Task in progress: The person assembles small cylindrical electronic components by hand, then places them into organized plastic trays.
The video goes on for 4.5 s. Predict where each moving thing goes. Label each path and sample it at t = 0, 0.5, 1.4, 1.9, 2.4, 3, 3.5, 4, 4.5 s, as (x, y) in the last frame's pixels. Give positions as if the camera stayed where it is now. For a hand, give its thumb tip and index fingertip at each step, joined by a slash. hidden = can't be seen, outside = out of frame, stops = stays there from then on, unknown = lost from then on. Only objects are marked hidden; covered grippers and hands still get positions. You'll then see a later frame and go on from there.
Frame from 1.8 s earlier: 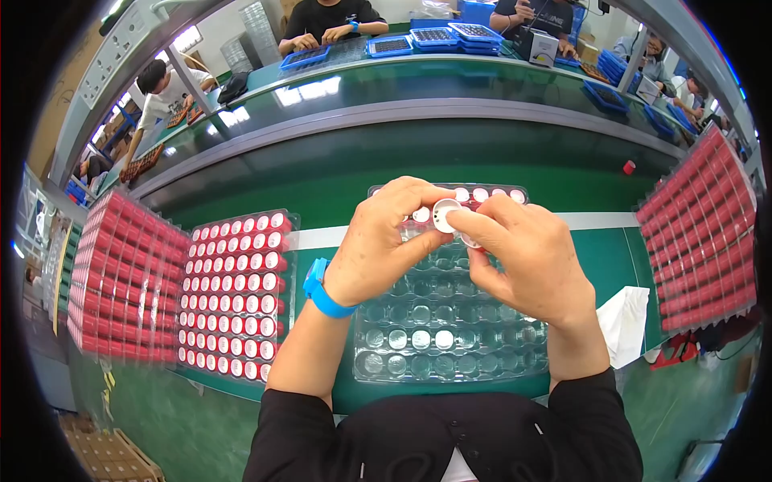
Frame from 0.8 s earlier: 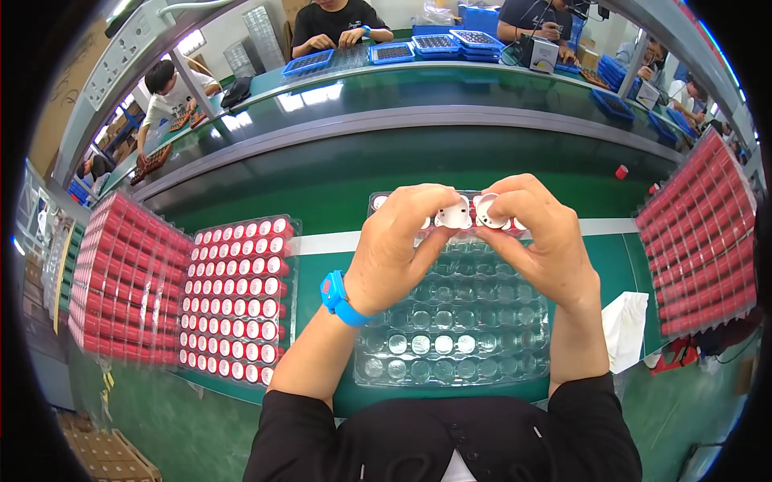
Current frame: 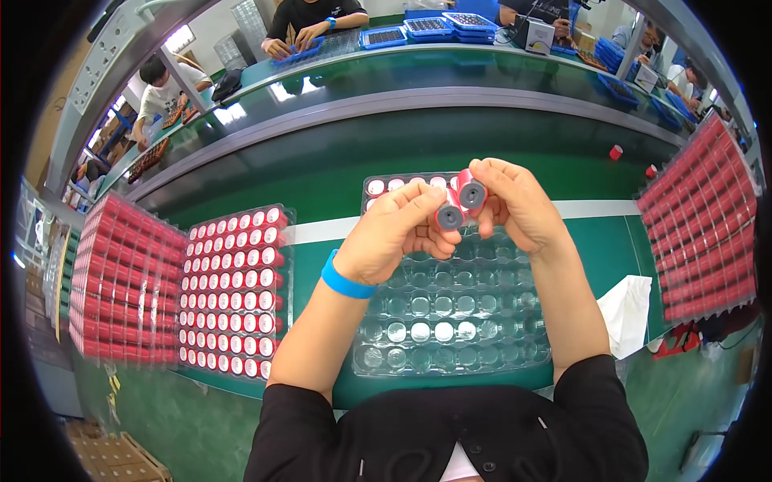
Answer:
red cylindrical component: (450, 213) (445, 203) (394, 228) (360, 220) (364, 239) stops
red cylindrical component: (470, 190) (466, 188) (425, 220) (397, 212) (387, 238) stops
left hand: (436, 187)/(450, 207) (426, 179)/(451, 204) (406, 239)/(396, 199) (373, 225)/(366, 204) (384, 249)/(370, 211) (379, 273)/(362, 229) (382, 269)/(366, 231) (376, 266)/(365, 232) (373, 261)/(360, 235)
right hand: (478, 159)/(472, 187) (475, 156)/(465, 186) (429, 231)/(425, 197) (403, 219)/(401, 192) (415, 244)/(413, 215) (404, 259)/(412, 241) (519, 219)/(519, 198) (533, 221)/(536, 208) (538, 219)/(537, 208)

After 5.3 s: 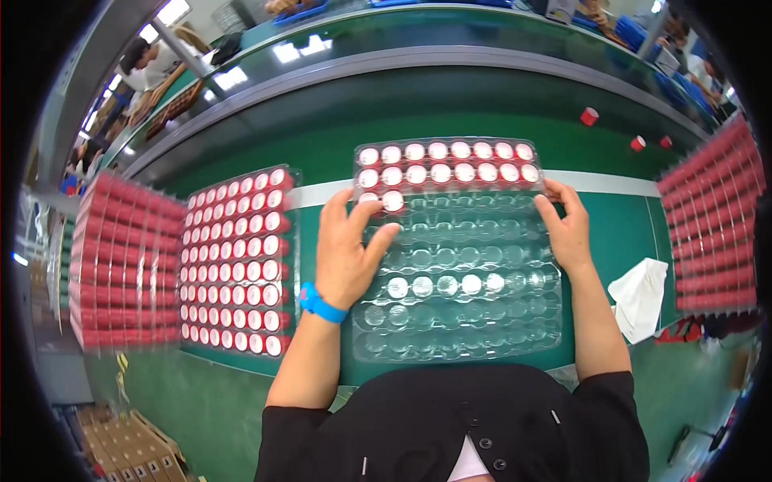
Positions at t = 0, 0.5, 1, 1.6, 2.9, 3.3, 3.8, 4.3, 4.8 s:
red cylindrical component: (589, 117) (589, 117) (589, 117) (528, 109) (431, 150) (425, 166) (419, 147) (422, 143) (425, 142)
red cylindrical component: (638, 143) (638, 143) hidden hidden (530, 148) (504, 167) (498, 141) stops
left hand: (391, 229)/(377, 205) (407, 228)/(386, 205) (338, 220)/(322, 195) (339, 220)/(319, 194) (425, 172)/(415, 120) (394, 143)/(417, 132) (413, 157)/(406, 111) (420, 165)/(397, 106) (420, 163)/(405, 108)
right hand: (539, 200)/(543, 182) (529, 199)/(536, 181) (616, 140)/(623, 122) (513, 112)/(518, 107) (495, 161)/(474, 115) (489, 152)/(466, 125) (481, 171)/(473, 113) (478, 165)/(474, 107) (482, 158)/(473, 111)

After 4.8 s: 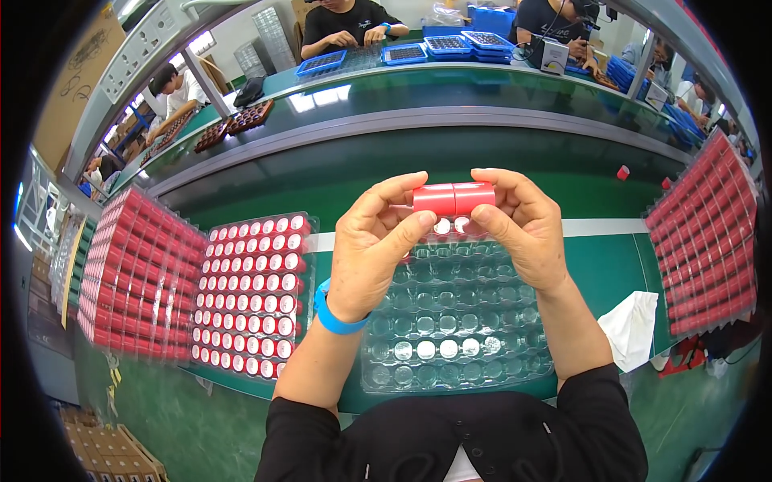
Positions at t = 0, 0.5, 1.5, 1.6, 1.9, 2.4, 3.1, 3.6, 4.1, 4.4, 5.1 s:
red cylindrical component: (434, 200) (430, 209) (440, 213) (440, 213) (442, 214) (443, 225) (434, 218) (446, 241) (446, 240) (430, 227) (428, 214)
red cylindrical component: (475, 199) (470, 202) (471, 214) (470, 214) (471, 214) (468, 256) (467, 216) (469, 225) (468, 226) (461, 219) (458, 206)
left hand: (429, 216)/(419, 171) (443, 224)/(437, 190) (440, 229)/(437, 195) (439, 228)/(436, 195) (433, 229)/(438, 196) (438, 235)/(443, 205) (454, 238)/(452, 193) (456, 239)/(457, 207) (459, 242)/(460, 210) (459, 239)/(454, 204) (449, 234)/(443, 188)
right hand: (478, 212)/(473, 173) (473, 215)/(464, 180) (457, 230)/(478, 210) (457, 231)/(477, 213) (458, 235)/(473, 217) (469, 245)/(448, 223) (455, 239)/(465, 191) (468, 223)/(457, 191) (466, 223)/(456, 195) (473, 236)/(457, 189) (463, 228)/(457, 185)

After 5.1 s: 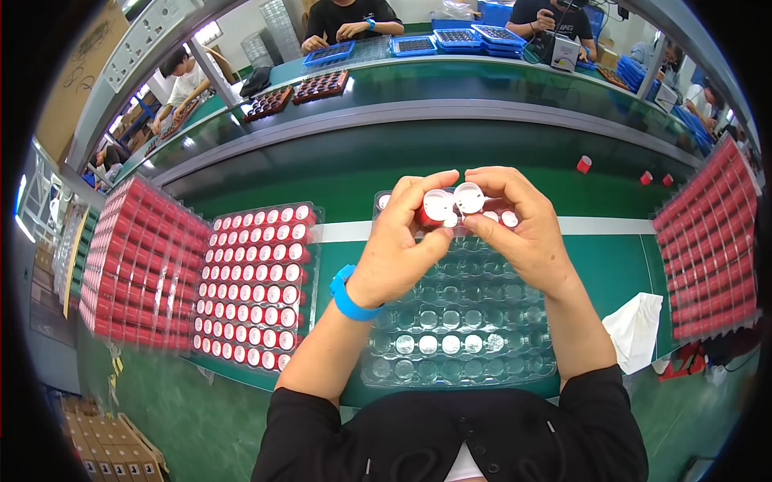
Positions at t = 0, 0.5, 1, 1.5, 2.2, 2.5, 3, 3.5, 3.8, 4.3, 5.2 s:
red cylindrical component: (437, 206) (443, 213) (440, 220) (412, 202) (430, 241) (445, 239) stops
red cylindrical component: (468, 199) (467, 220) (465, 218) (471, 203) (451, 241) (469, 238) stops
red cylindrical component: (584, 164) (584, 164) (584, 164) (584, 164) (584, 164) (584, 164) (584, 164) (552, 158) (565, 162) (592, 170) (494, 162)
red cylindrical component: (647, 178) (647, 178) (647, 178) (647, 178) (647, 178) (647, 178) (647, 178) (647, 178) (655, 162) (618, 168) (504, 189)
left hand: (458, 227)/(454, 180) (430, 183)/(453, 207) (428, 187)/(454, 210) (425, 206)/(418, 192) (430, 244)/(432, 222) (393, 216)/(387, 209) (401, 212)/(390, 196) (400, 215)/(392, 203) (392, 229)/(388, 219) (408, 233)/(400, 214) (456, 196)/(459, 166)
right hand: (473, 222)/(468, 177) (470, 189)/(454, 198) (471, 188)/(457, 207) (477, 200)/(466, 189) (461, 253)/(456, 228) (468, 249)/(462, 221) (483, 252)/(481, 230) (526, 168)/(531, 145) (604, 160)/(606, 159) (552, 167)/(556, 165) (512, 189)/(496, 166)

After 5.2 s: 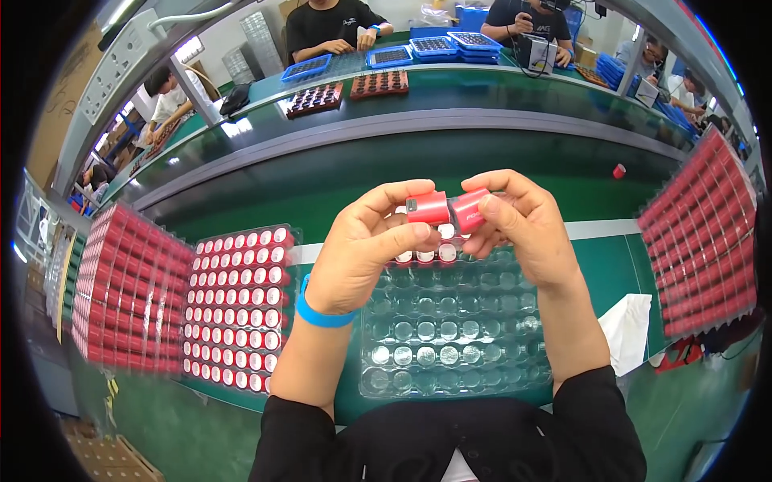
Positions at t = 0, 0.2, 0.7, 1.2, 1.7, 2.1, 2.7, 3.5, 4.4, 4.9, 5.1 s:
red cylindrical component: (427, 208) (428, 209) (431, 206) (432, 206) (433, 214) (433, 219) (437, 214) (440, 209) (442, 221) (430, 205) (433, 202)
red cylindrical component: (470, 210) (468, 214) (466, 207) (463, 207) (454, 203) (447, 207) (462, 212) (461, 208) (466, 225) (472, 224) (477, 237)
left hand: (423, 218)/(427, 186) (422, 218)/(424, 181) (430, 226)/(423, 178) (424, 211)/(424, 182) (422, 196)/(440, 199) (455, 240)/(448, 205) (440, 234)/(441, 187) (444, 230)/(445, 205) (422, 196)/(445, 226) (410, 188)/(435, 199) (410, 190)/(441, 196)
right hand: (482, 207)/(466, 183) (479, 216)/(466, 186) (482, 221)/(470, 178) (482, 215)/(470, 175) (474, 208)/(465, 179) (479, 225)/(475, 179) (467, 222)/(475, 191) (466, 228)/(472, 210) (471, 189)/(464, 223) (483, 204)/(468, 192) (451, 231)/(458, 213)

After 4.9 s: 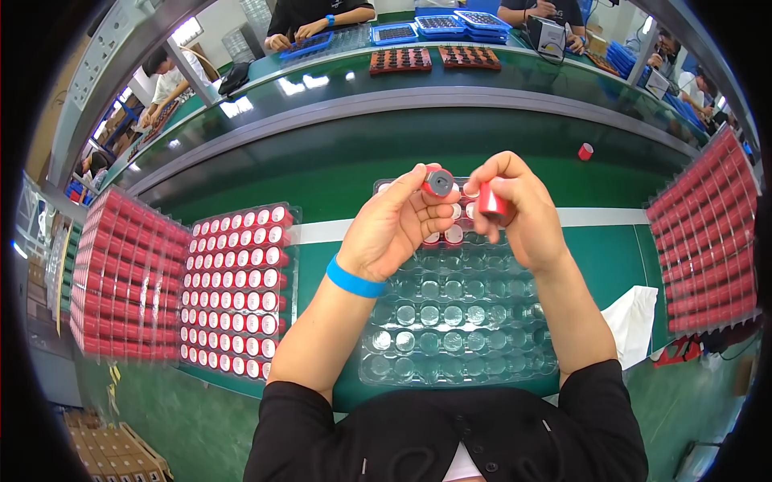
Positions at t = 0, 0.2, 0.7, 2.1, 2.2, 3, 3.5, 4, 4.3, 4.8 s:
red cylindrical component: (438, 182) (441, 179) (453, 184) (463, 195) (466, 204) (456, 190) (451, 180) (445, 175) (435, 168) (429, 166)
red cylindrical component: (493, 201) (493, 219) (518, 202) (526, 166) (522, 174) (486, 185) (485, 184) (488, 170) (477, 165) (472, 170)
left hand: (415, 164)/(442, 176) (415, 166)/(449, 173) (425, 172)/(455, 177) (460, 192)/(458, 174) (468, 208)/(462, 185) (446, 166)/(472, 173) (432, 164)/(445, 167) (418, 160)/(450, 149) (408, 153)/(436, 141) (397, 151)/(437, 146)
right hand: (493, 183)/(477, 169) (459, 211)/(468, 191) (492, 186)/(495, 186) (522, 182)/(515, 146) (517, 193)/(512, 163) (497, 170)/(476, 174) (501, 181)/(484, 163) (502, 177)/(478, 141) (500, 163)/(473, 139) (491, 172)/(464, 146)

